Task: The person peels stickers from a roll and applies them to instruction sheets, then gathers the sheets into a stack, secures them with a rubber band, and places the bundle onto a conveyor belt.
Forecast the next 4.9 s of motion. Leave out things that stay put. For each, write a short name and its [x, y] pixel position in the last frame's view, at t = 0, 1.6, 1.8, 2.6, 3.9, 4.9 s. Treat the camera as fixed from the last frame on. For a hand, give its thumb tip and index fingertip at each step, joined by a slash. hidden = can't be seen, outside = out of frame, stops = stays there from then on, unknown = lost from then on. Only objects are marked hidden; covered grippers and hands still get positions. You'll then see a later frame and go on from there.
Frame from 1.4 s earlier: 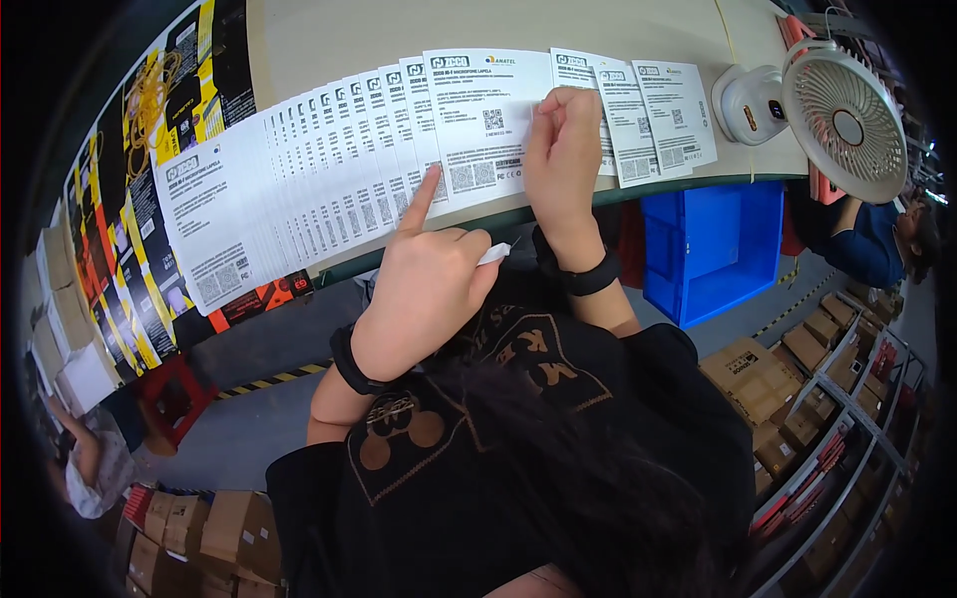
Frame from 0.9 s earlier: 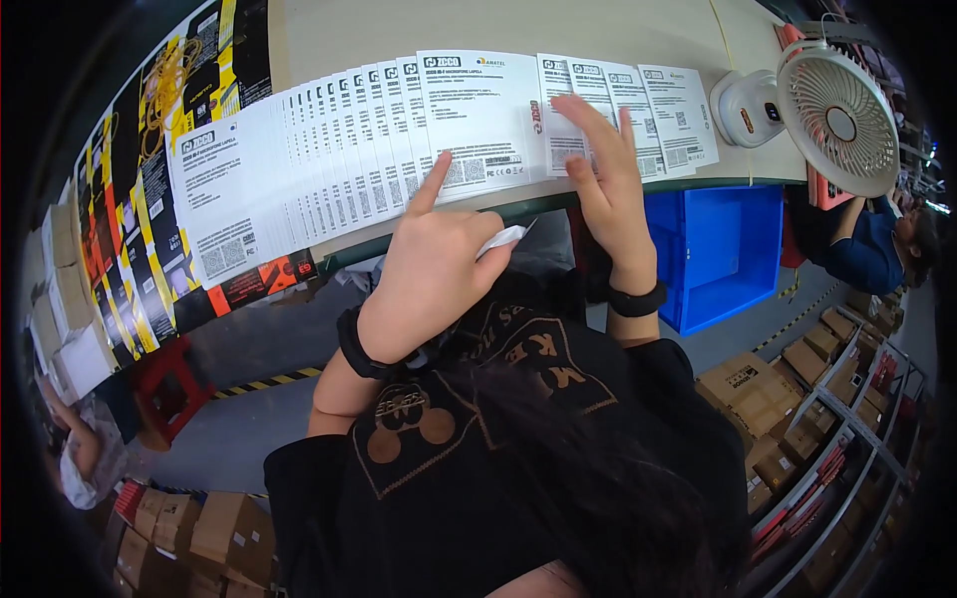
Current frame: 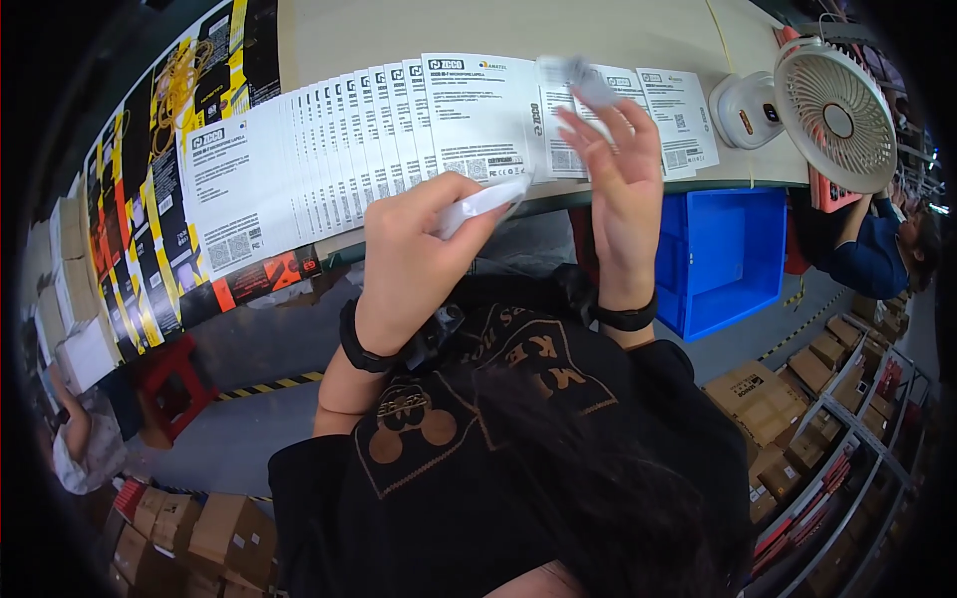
white sticker backing strip: [486, 202] [474, 202] [477, 202] [491, 200] [493, 226] [481, 244]
white QR code sticker: [580, 78] [531, 86] [529, 86] [521, 88] [541, 43] [491, 127]
white QR code sticker: hidden [499, 176] [499, 176] [498, 178] [486, 125] hidden
left hand: [493, 217]/[481, 203] [436, 503]/[399, 504] [453, 498]/[421, 479] [502, 196]/[487, 178] [483, 228]/[479, 220] [468, 246]/[455, 248]
right hand: [564, 147]/[589, 96] [524, 178]/[551, 107] unknown

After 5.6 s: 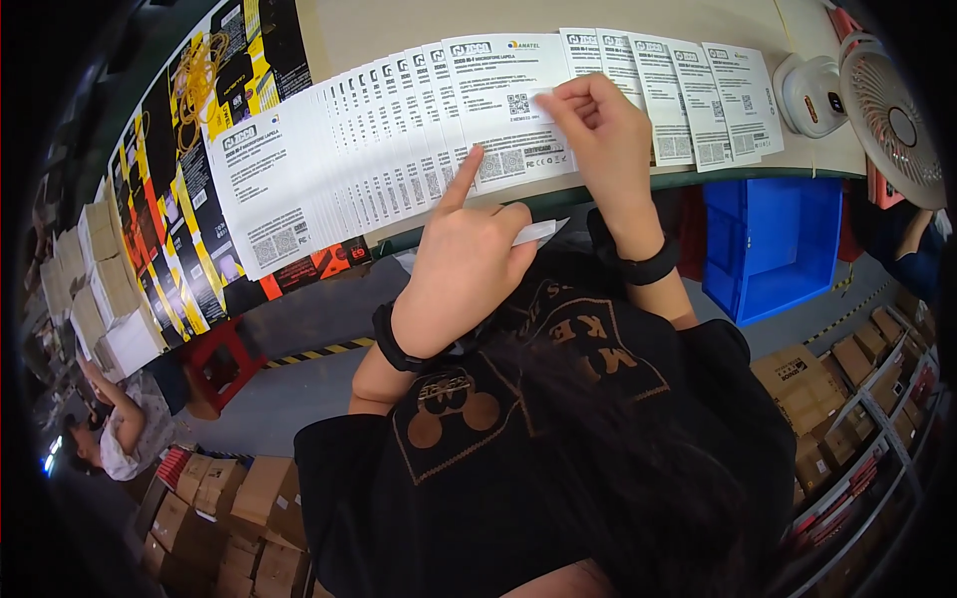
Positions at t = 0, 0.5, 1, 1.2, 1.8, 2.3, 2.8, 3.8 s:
white sticker backing strip: [537, 232] [528, 241] [495, 206] [513, 209] [499, 204] [511, 200] [507, 204] [503, 222]
white printed instruction sheet: [513, 112] [521, 95] [573, 110] stops
white QR code sticker: hidden hidden [544, 179] [532, 180] [570, 50] [647, 29] [573, 7] [588, 12]
white QR code sticker: hidden hidden hidden hidden [546, 196] [572, 182] [519, 104] [519, 105]
left hand: [524, 234]/[511, 237] [520, 243]/[506, 246] [505, 201]/[496, 186] [523, 203]/[508, 170] [526, 202]/[506, 195] [533, 214]/[515, 204] [516, 216]/[504, 201] [509, 223]/[496, 226]
right hand: [540, 100]/[559, 88] [512, 142]/[497, 91] [555, 200]/[539, 174] [545, 197]/[542, 176] [581, 181]/[604, 79] [591, 158]/[647, 61] [543, 99]/[581, 31] [571, 84]/[596, 34]

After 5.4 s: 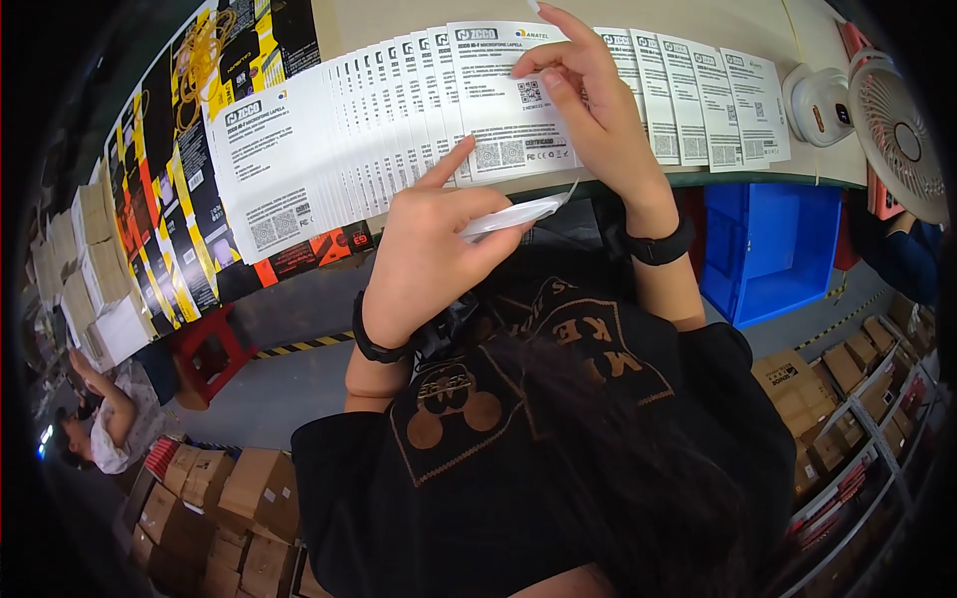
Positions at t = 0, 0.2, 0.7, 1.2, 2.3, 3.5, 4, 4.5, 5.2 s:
white sticker backing strip: [517, 215] [518, 216] [536, 228] [547, 225] [550, 230] [549, 223] [545, 211] [544, 196] [546, 193]
white QR code sticker: [532, 4] [525, 8] hidden hidden hidden hidden hidden outside [552, 1]
left hand: [514, 223]/[509, 210] [514, 225]/[512, 211] [522, 230]/[516, 226] [515, 228]/[515, 220] [515, 232]/[512, 225] [516, 225]/[516, 222] [529, 206]/[520, 211] [538, 193]/[527, 194] [538, 190]/[530, 194]
right hand: [546, 76]/[539, 17] [541, 71]/[531, 2] [651, 83]/[650, 16] [655, 99]/[654, 58] unknown

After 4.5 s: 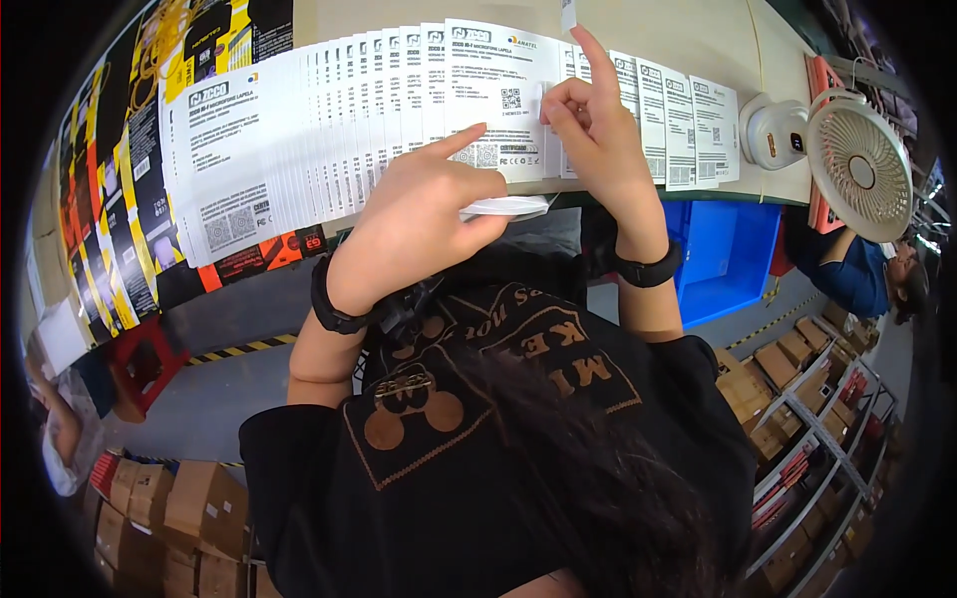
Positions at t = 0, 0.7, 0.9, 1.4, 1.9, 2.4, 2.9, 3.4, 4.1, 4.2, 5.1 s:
white sticker backing strip: [508, 206] [511, 202] [512, 201] [510, 206] [506, 203] [508, 208] [511, 206] [511, 207] [511, 205] [515, 203] [537, 197]
white QR code sticker: [568, 12] [540, 13] [554, 16] [529, 13] [531, 23] [543, 29] [566, 28] [577, 25] [578, 24] [581, 15] [601, 34]
white QR code sticker: [517, 102] [517, 102] [517, 102] [517, 102] [517, 102] [515, 100] [519, 101] [519, 101] [529, 97] [533, 91] [555, 116]
left hand: [503, 203]/[491, 203] [502, 199]/[493, 203] [504, 197]/[494, 201] [502, 207]/[494, 200] [498, 203]/[492, 196] [491, 208]/[480, 203] [494, 207]/[483, 205] [494, 205]/[482, 203] [495, 201]/[486, 201] [505, 204]/[488, 202] [522, 170]/[496, 145]
right hand: [546, 108]/[574, 38] [533, 105]/[553, 37] [537, 100]/[564, 39] [531, 96]/[548, 32] [539, 96]/[540, 36] [535, 99]/[550, 39] [546, 91]/[581, 26] [559, 102]/[614, 39] [556, 77]/[594, 26] [546, 81]/[586, 30] [561, 126]/[607, 66]

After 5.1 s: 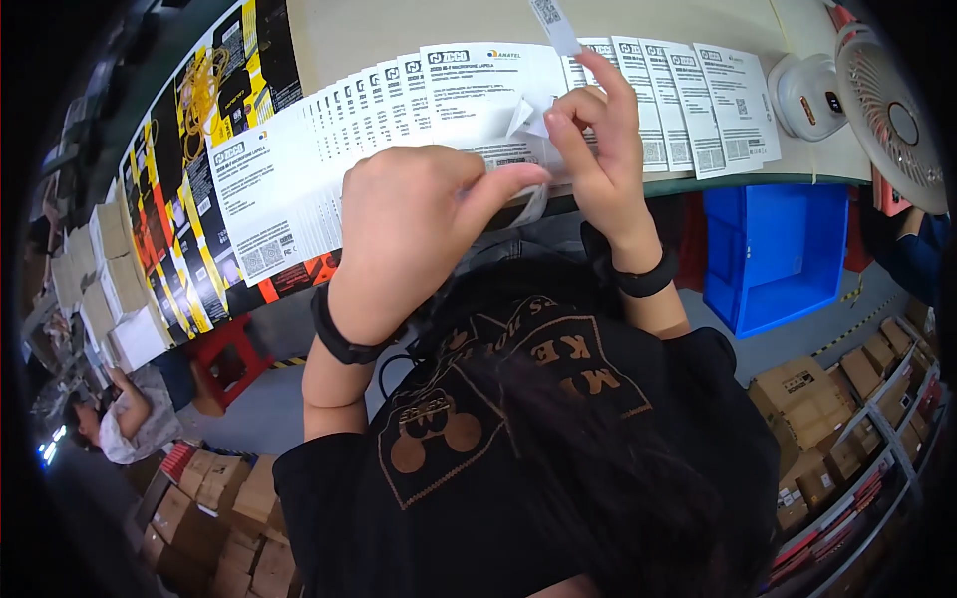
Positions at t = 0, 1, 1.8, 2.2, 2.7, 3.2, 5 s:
white sticker backing strip: [531, 202] [513, 189] stops
white QR code sticker: [555, 24] [530, 39] hidden hidden hidden hidden hidden
white QR code sticker: [526, 120] [502, 121] [489, 120] [488, 119] [486, 119] [489, 119] [486, 112]
left hand: [503, 178]/[477, 158] [503, 156]/[470, 161] [476, 123]/[454, 146] [472, 124]/[456, 143] [467, 119]/[454, 138] [467, 119]/[454, 138] [464, 178]/[414, 198]
right hand: [544, 127]/[571, 55] [500, 126]/[541, 56] [518, 113]/[542, 53] [513, 115]/[537, 52] [507, 115]/[533, 57] [523, 100]/[549, 38] [495, 110]/[519, 32]

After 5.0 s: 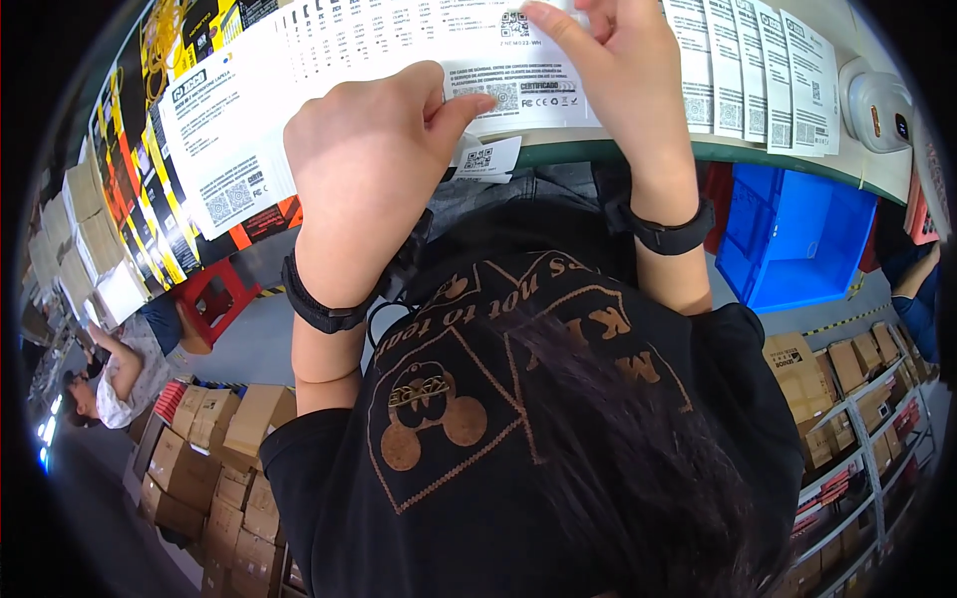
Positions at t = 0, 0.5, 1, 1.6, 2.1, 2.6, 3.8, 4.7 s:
white printed instruction sheet: [505, 45] [505, 45] [505, 45] [505, 45] [505, 45] [499, 48] [512, 63] [508, 61]
white QR code sticker: [519, 27] [516, 31] [512, 26] [506, 30] [512, 33] [515, 40] [511, 62] [540, 45]
left hand: [485, 104]/[417, 126] [484, 106]/[412, 130] [484, 112]/[420, 122] [504, 35]/[459, 21] [497, 16]/[475, 25] [499, 30]/[484, 36] [482, 103]/[459, 48] [487, 152]/[448, 58]
right hand: [533, 25]/outside [514, 10]/outside [510, 10]/outside outside outside outside [517, 57]/outside [548, 33]/outside

